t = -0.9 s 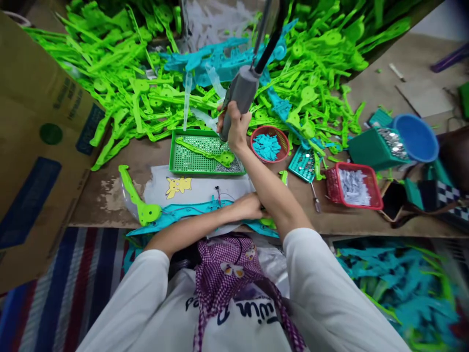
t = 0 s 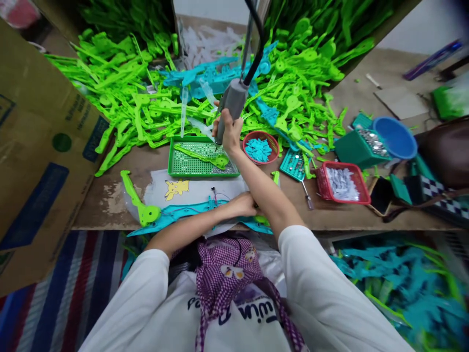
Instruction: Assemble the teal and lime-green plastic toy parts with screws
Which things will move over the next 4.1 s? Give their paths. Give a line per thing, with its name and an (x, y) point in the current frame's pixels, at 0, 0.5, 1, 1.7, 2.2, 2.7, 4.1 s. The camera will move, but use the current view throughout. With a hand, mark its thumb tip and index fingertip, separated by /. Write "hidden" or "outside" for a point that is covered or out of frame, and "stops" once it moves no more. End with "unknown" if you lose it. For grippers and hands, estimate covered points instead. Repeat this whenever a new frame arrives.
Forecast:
gray electric screwdriver: (231, 110) (344, 182) (319, 187) (311, 192) (276, 154) (230, 107) (230, 107)
teal toy bow body with lime-green arms: (202, 208) (199, 205) (201, 203) (204, 204) (207, 206) (210, 208) (212, 210)
left hand: (265, 215)/(267, 205) (262, 202)/(256, 200) stops
right hand: (224, 107)/(211, 109) (350, 193)/(300, 178) (314, 200)/(285, 190) (301, 201)/(285, 194) (261, 188)/(274, 159) (236, 221)/(235, 206) (226, 230)/(220, 224)

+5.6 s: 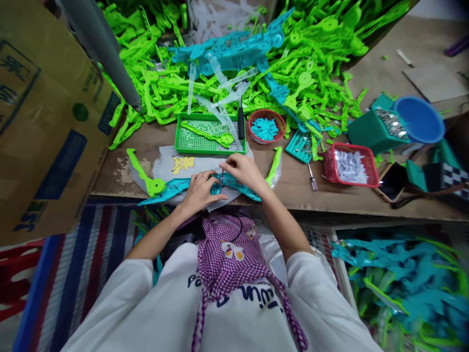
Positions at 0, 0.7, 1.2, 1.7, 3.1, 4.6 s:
left hand: (224, 191)/(220, 186) (221, 173)/(226, 174) (221, 175)/(223, 178) (222, 176)/(223, 177) (222, 181)/(224, 179) (218, 184)/(220, 186)
right hand: (219, 165)/(225, 170) (222, 170)/(227, 173) (223, 171)/(227, 177) (222, 168)/(227, 175) (233, 172)/(230, 171) (221, 176)/(218, 178)

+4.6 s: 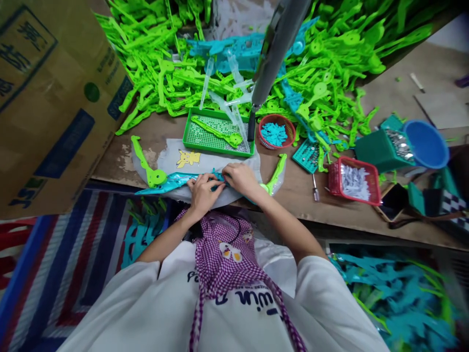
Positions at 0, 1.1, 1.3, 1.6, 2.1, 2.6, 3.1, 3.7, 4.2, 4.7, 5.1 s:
left hand: (222, 183)/(223, 185) (224, 178)/(223, 181) (224, 179)/(223, 182) (225, 180)/(223, 182) (223, 179)/(225, 177) (221, 180)/(226, 182) (221, 192)/(229, 183) (222, 201)/(227, 179) (221, 190)/(224, 178) stops
right hand: (225, 176)/(222, 177) (224, 179)/(223, 179) (230, 180)/(226, 175) (239, 152)/(235, 150) (226, 190)/(221, 183) (230, 189)/(221, 181) (252, 186)/(244, 179) (242, 199)/(236, 188) (252, 192)/(248, 183) (295, 133)/(288, 130) (301, 122)/(301, 116)

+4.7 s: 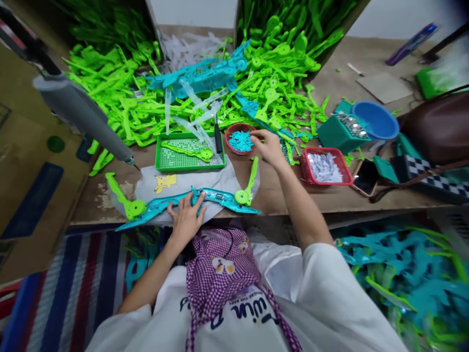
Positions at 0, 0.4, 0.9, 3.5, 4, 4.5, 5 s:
teal toy bow cover shell: (249, 108) (249, 108) (248, 108) (273, 82) (274, 76) (206, 156) (220, 183)
left hand: (203, 209)/(204, 196) (202, 209)/(203, 196) (202, 209)/(203, 196) (203, 208)/(204, 195) (205, 209)/(205, 195) (215, 210)/(204, 197) (220, 214)/(205, 195)
right hand: (254, 141)/(249, 140) (260, 130)/(259, 124) (264, 125)/(263, 118) (269, 108)/(277, 108) (277, 174)/(285, 155) (260, 204)/(264, 185) (246, 203)/(246, 182)

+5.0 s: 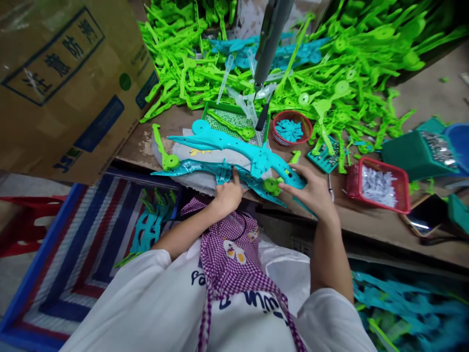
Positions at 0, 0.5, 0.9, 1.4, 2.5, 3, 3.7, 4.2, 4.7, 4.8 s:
teal toy bow cover shell: (256, 158) (230, 165) (224, 168) stops
left hand: (244, 190)/(235, 167) (245, 190)/(235, 183) (244, 190)/(236, 174) (243, 189)/(235, 172) (240, 189)/(235, 174) (226, 192)/(232, 180) (206, 172)/(210, 165) (146, 163)/(143, 164) (171, 171)/(169, 170) (172, 172)/(172, 169)
right hand: (279, 185)/(285, 166) (256, 183)/(257, 165) (247, 180)/(250, 163) (249, 177)/(244, 169) (254, 183)/(248, 174) (253, 184)/(248, 176) (242, 182)/(239, 169) (216, 178)/(213, 168) stops

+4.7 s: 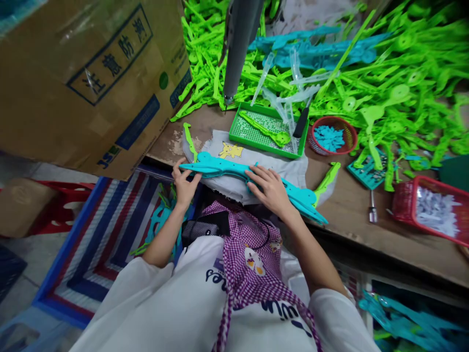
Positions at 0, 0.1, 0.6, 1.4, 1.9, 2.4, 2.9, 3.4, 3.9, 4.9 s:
gray electric screwdriver: (240, 47) (240, 47) (240, 47) (240, 47) (240, 47) (240, 47) (318, 46) (310, 58) (307, 69) (295, 118)
left hand: (199, 172)/(197, 170) (200, 173)/(199, 170) (198, 175)/(196, 177) (216, 170)/(218, 157) (234, 174)/(241, 164) stops
right hand: (247, 184)/(242, 172) (247, 184)/(243, 171) (247, 185)/(243, 173) (248, 186)/(244, 173) (251, 188)/(252, 172) (256, 178)/(250, 167) (287, 69)/(293, 60) (291, 62)/(279, 79) (289, 73)/(276, 86) (276, 130)/(263, 136)

